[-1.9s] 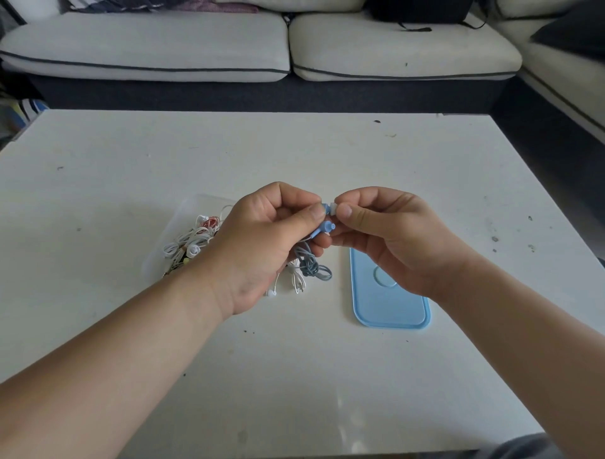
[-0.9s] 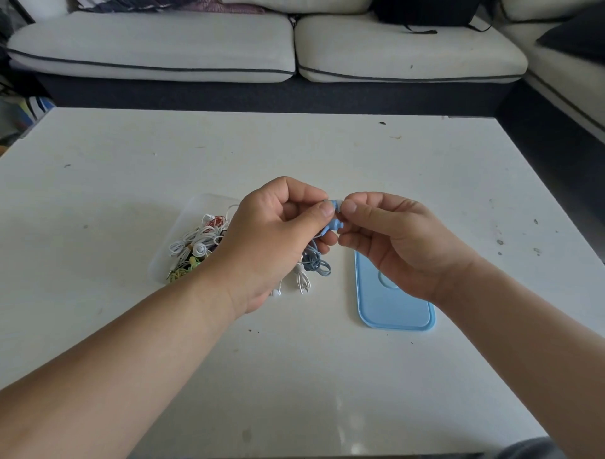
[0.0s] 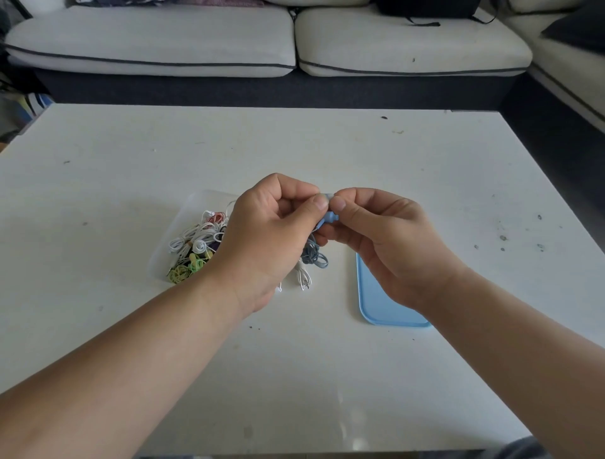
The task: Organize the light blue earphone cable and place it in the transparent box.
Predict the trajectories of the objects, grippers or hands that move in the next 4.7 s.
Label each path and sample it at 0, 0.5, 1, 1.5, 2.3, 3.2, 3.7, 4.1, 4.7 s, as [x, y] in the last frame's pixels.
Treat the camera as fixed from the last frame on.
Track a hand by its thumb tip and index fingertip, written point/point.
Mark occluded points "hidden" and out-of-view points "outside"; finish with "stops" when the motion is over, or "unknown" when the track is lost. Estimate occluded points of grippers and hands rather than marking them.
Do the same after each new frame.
light blue earphones: [313, 245] [321, 223] [321, 246] [319, 252] [324, 254] [314, 258] [300, 244] [303, 238] [300, 243]
white silicone ear tip: [329, 198] [329, 198] [337, 202] [344, 209] [345, 208] [333, 219] [315, 202] [325, 193] [326, 198]
left hand: [320, 202]/[317, 198] [320, 203]/[316, 200] [328, 204]/[325, 199] [328, 211]/[333, 205] [332, 226]/[333, 206] [327, 234]/[326, 215] [311, 215]/[308, 195] [321, 209]/[315, 184] [323, 214]/[316, 186]
right hand: [337, 208]/[328, 213] [341, 210]/[329, 214] [344, 208]/[335, 215] [350, 213]/[334, 223] [350, 213]/[343, 216] [377, 244]/[375, 245] [338, 214]/[330, 206] [345, 210]/[330, 208] [344, 212]/[329, 210]

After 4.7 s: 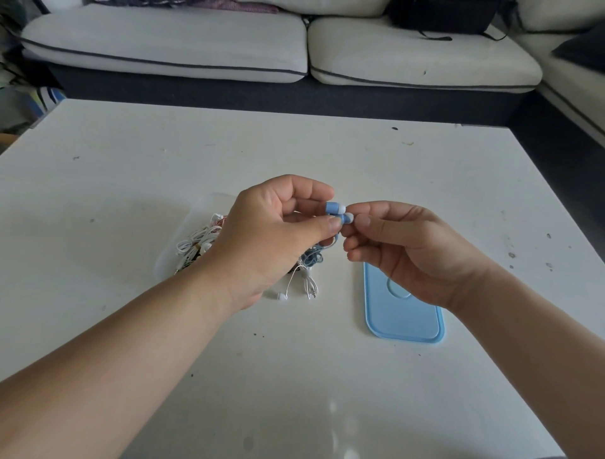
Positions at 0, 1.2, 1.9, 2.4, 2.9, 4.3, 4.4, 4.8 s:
light blue earphones: [313, 253] [326, 269] [322, 256] [317, 256] [322, 259] [226, 222] stops
white silicone ear tip: [341, 208] [351, 226] [347, 215] [341, 211] [345, 216] hidden hidden hidden
white silicone ear tip: [350, 218] [354, 236] [349, 225] [345, 222] [345, 226] hidden hidden hidden
left hand: [337, 225]/[332, 196] [347, 245]/[339, 220] [341, 231]/[332, 210] [335, 228]/[325, 207] [338, 232]/[329, 211] [213, 209]/[219, 198] [219, 211]/[224, 202] [208, 206]/[221, 202]
right hand: [360, 224]/[344, 221] [359, 239]/[354, 235] [358, 232]/[348, 232] [356, 231]/[354, 231] [352, 228]/[347, 240] [253, 218]/[245, 248] [256, 219]/[247, 249] [278, 210]/[268, 242]

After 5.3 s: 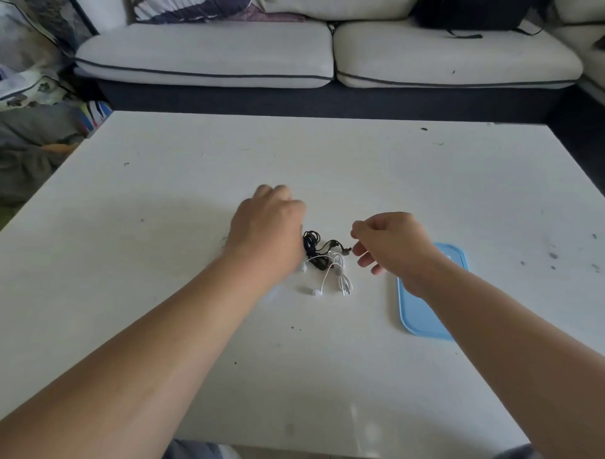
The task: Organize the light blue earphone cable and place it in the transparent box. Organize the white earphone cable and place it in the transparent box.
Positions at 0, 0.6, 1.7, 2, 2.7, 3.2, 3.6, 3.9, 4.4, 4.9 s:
white earphones: [335, 272] [349, 275] [350, 209] [364, 276] [359, 272] [377, 281] [390, 283] [402, 293] [390, 292] [371, 274]
white silicone ear tip: [452, 266] [452, 266] [452, 266] [452, 266] [452, 266] [452, 266] [452, 266] [452, 266] [450, 246] [425, 231]
left hand: [289, 225]/[293, 225] [344, 266]/[343, 268] [386, 232]/[378, 214] [403, 237]/[397, 227] [384, 233]/[380, 221] [401, 233]/[401, 230] [431, 240]/[428, 238] [442, 256]/[439, 256] [433, 253]/[428, 250] [406, 232]/[409, 227]
right hand: [361, 229]/[355, 244] [397, 270]/[377, 271] [403, 238]/[385, 232] [397, 239]/[383, 253] [402, 229]/[392, 237] [407, 250]/[401, 254] [495, 247]/[486, 248] [473, 271]/[474, 275] [457, 252]/[456, 251] [438, 242]/[421, 232]

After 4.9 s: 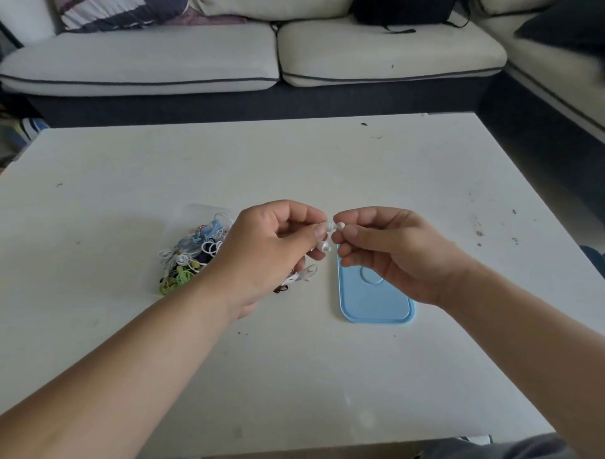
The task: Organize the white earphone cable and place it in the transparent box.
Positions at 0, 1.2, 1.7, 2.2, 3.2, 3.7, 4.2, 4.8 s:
white silicone ear tip: [340, 226] [337, 231] [329, 229] [330, 234] [318, 222] hidden hidden hidden
white silicone ear tip: [381, 247] [381, 247] [381, 247] [365, 246] [319, 242] [323, 231] [331, 225] [328, 223]
left hand: [322, 229]/[324, 225] [325, 236]/[326, 232] [320, 231]/[318, 230] [319, 237]/[320, 234] [313, 222]/[306, 218] [314, 230]/[319, 219] stops
right hand: [349, 236]/[336, 228] [343, 236]/[331, 237] [387, 219]/[386, 219] [382, 250]/[379, 253] [324, 254]/[325, 246] [330, 236]/[327, 235] [336, 235]/[330, 226] [336, 229]/[324, 227]

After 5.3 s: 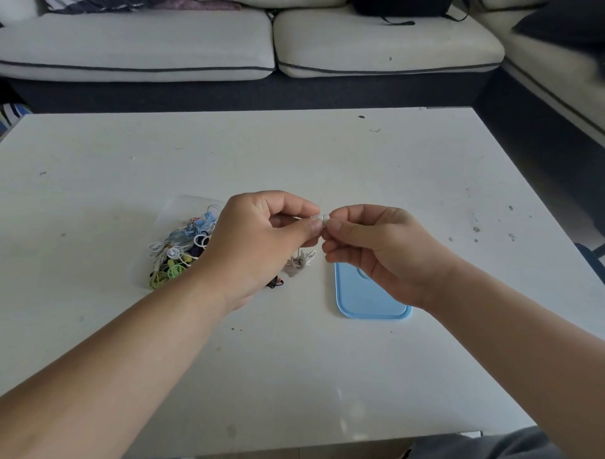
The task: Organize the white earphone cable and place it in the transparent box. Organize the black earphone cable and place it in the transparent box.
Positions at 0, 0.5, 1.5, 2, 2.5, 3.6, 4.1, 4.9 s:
white earphones: [298, 260] [295, 259] [253, 257] [200, 243] [208, 267] [208, 248] stops
black earphones: [274, 282] [274, 282] [274, 282] [274, 282] [274, 282] [274, 282] [288, 275] [301, 283]
white silicone ear tip: [325, 219] [320, 216] [267, 209] hidden hidden hidden hidden hidden
left hand: [317, 224]/[314, 215] [316, 222]/[310, 214] [262, 212]/[254, 205] [182, 230]/[188, 222] [197, 267]/[194, 274] [266, 260]/[259, 259] [284, 258]/[281, 265] [312, 237]/[310, 240]
right hand: [331, 228]/[325, 231] [333, 224]/[324, 226] [282, 212]/[274, 227] [217, 253]/[209, 229] [208, 271]/[208, 266] [306, 244]/[295, 253] [318, 264]/[311, 258] [321, 218]/[319, 244]

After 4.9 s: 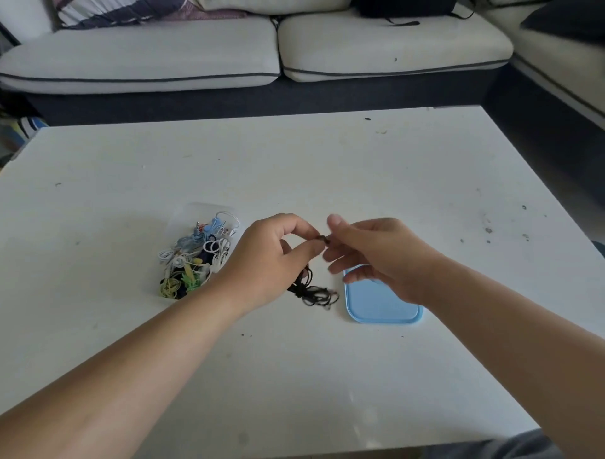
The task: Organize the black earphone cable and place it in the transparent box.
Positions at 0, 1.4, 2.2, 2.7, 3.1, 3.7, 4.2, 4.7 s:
black earphones: [310, 289] [261, 269] [260, 250] [261, 253] [261, 260] [266, 251] [265, 254] [272, 256]
left hand: [320, 242]/[319, 245] [274, 195]/[279, 180] [273, 193]/[290, 183] [279, 196]/[295, 189] [283, 206]/[293, 198] [286, 201]/[288, 191] [283, 200]/[287, 189] [282, 197]/[284, 189]
right hand: [329, 223]/[327, 249] [305, 209]/[300, 200] [305, 205]/[289, 196] [306, 203]/[290, 198] [306, 209]/[297, 206] [311, 200]/[300, 192] [305, 198]/[299, 203] [301, 199]/[294, 202]

